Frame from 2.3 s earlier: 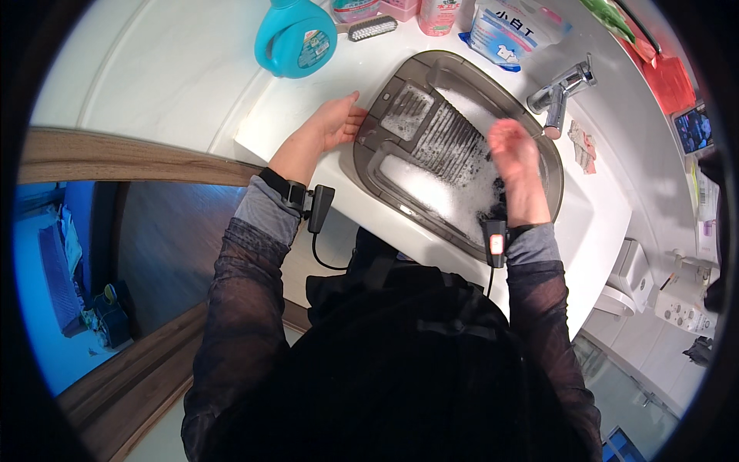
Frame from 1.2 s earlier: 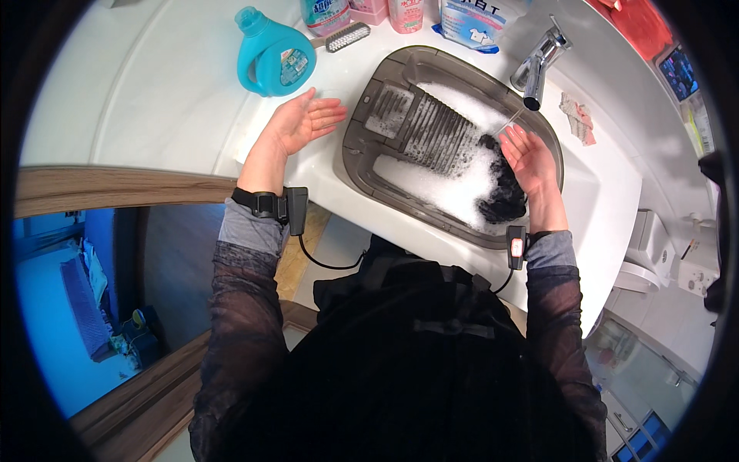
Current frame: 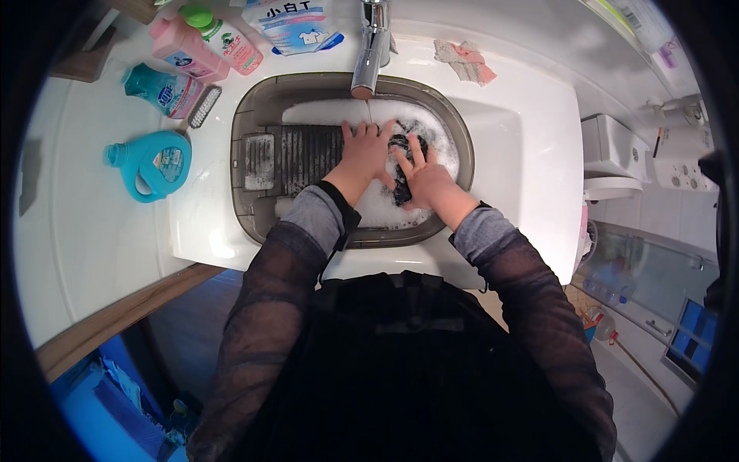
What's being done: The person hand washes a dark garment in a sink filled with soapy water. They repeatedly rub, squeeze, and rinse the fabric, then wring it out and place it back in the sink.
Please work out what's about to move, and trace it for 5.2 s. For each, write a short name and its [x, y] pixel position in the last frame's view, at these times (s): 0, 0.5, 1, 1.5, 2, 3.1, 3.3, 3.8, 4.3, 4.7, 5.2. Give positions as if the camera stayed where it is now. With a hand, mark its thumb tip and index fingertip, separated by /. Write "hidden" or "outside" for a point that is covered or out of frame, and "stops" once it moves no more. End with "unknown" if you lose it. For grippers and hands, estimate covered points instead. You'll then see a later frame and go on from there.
dark garment: [406, 164] [417, 170] [408, 169] [397, 161] [404, 156] [403, 161] [398, 157] [400, 160] [396, 159] [412, 189] [391, 149]
left hand: [386, 186]/[391, 123] [405, 142]/[403, 118] [380, 220]/[384, 189] [382, 177]/[379, 145] [377, 171]/[369, 135] [381, 150]/[386, 132] [367, 161]/[380, 135] [364, 192]/[363, 142] [381, 212]/[395, 154] [378, 175]/[379, 162] [365, 154]/[339, 121]
right hand: [408, 210]/[397, 149] [417, 132]/[428, 122] [405, 226]/[391, 188] [395, 177]/[399, 154] [429, 135]/[417, 129] [400, 154]/[412, 129] [415, 146]/[419, 137] [331, 19]/outside [406, 220]/[406, 155] [417, 174]/[419, 171] [426, 152]/[427, 124]

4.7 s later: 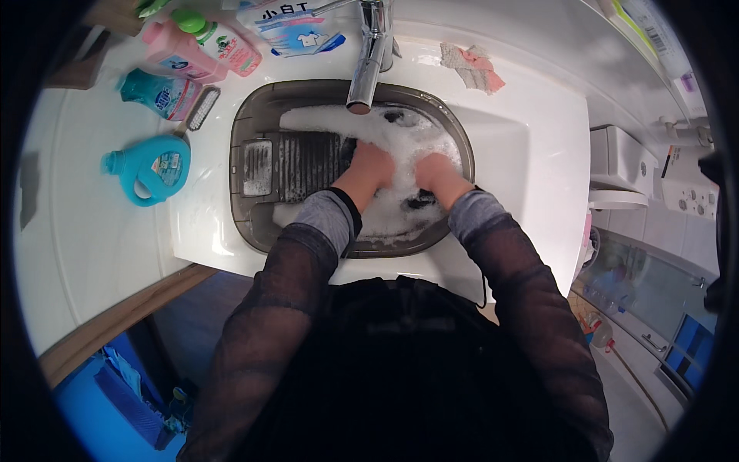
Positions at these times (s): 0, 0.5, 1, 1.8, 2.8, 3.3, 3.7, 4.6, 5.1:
dark garment: [413, 194] [393, 157] [385, 175] [395, 159] [414, 193] [399, 175] [384, 193] [412, 189] [413, 191]
left hand: [379, 179]/[381, 165] [365, 162]/[340, 126] [365, 206]/[398, 160] [399, 151]/[382, 114] [368, 174]/[370, 167] [369, 150]/[370, 135] [365, 208]/[367, 164] [376, 187]/[393, 159] [373, 195]/[393, 163]
right hand: [419, 179]/[421, 176] [428, 163]/[431, 133] [400, 226]/[407, 178] [405, 167]/[410, 154] [407, 178]/[413, 175] [412, 193]/[410, 163] [401, 229]/[392, 182] [418, 145]/[420, 138] [437, 111]/[437, 129]

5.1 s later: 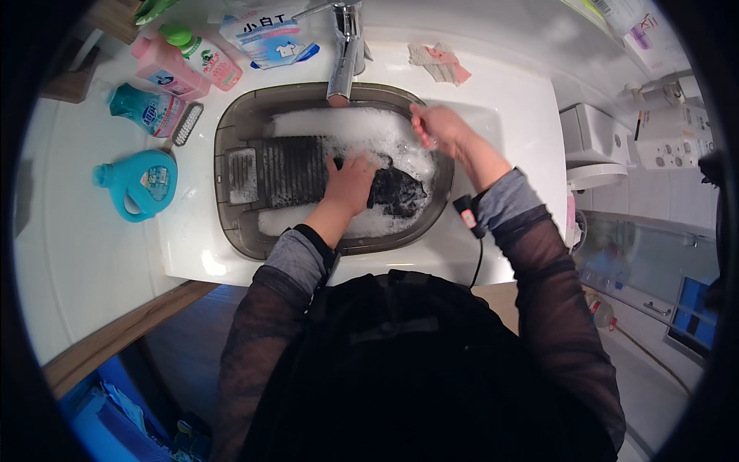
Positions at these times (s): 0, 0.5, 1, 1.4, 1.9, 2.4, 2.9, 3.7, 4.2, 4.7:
dark garment: [395, 189] [394, 189] [394, 190] [393, 190] [375, 170] [385, 178] [375, 162] [378, 167] [377, 160] [386, 159]
left hand: [356, 197]/[373, 165] [356, 193]/[375, 162] [357, 195]/[375, 163] [357, 195]/[375, 162] [362, 178]/[361, 131] [364, 183]/[372, 154] [353, 160]/[361, 140] [368, 196]/[335, 131] [371, 208]/[368, 151] [373, 190]/[370, 142]
right hand: [410, 107]/[411, 124] [413, 51]/[419, 74] [419, 74]/[422, 84] [383, 113]/[389, 121] [383, 205]/[389, 152] [378, 205]/[386, 180] [379, 190]/[400, 139] [398, 175]/[404, 147] [397, 200]/[392, 174] [385, 183]/[391, 159]

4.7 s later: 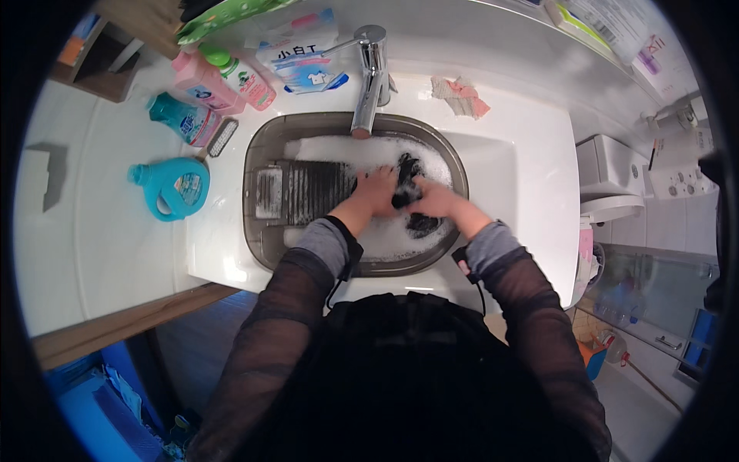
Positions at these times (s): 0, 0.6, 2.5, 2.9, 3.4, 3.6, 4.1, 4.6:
dark garment: [408, 187] [415, 178] [413, 160] [393, 182] [407, 197] [410, 196] [405, 148] [402, 165]
left hand: [394, 216]/[393, 170] [373, 178]/[374, 168] [398, 174]/[391, 147] [348, 141]/[357, 131] [398, 163]/[403, 140] [401, 177]/[397, 150] [359, 149]/[363, 137] [389, 143]/[400, 118]
right hand: [405, 210]/[412, 187] [453, 165]/[429, 146] [433, 183]/[418, 130] [432, 203]/[429, 170] [404, 185]/[404, 134] [414, 180]/[403, 143] [439, 167]/[436, 124] [376, 208]/[386, 167]

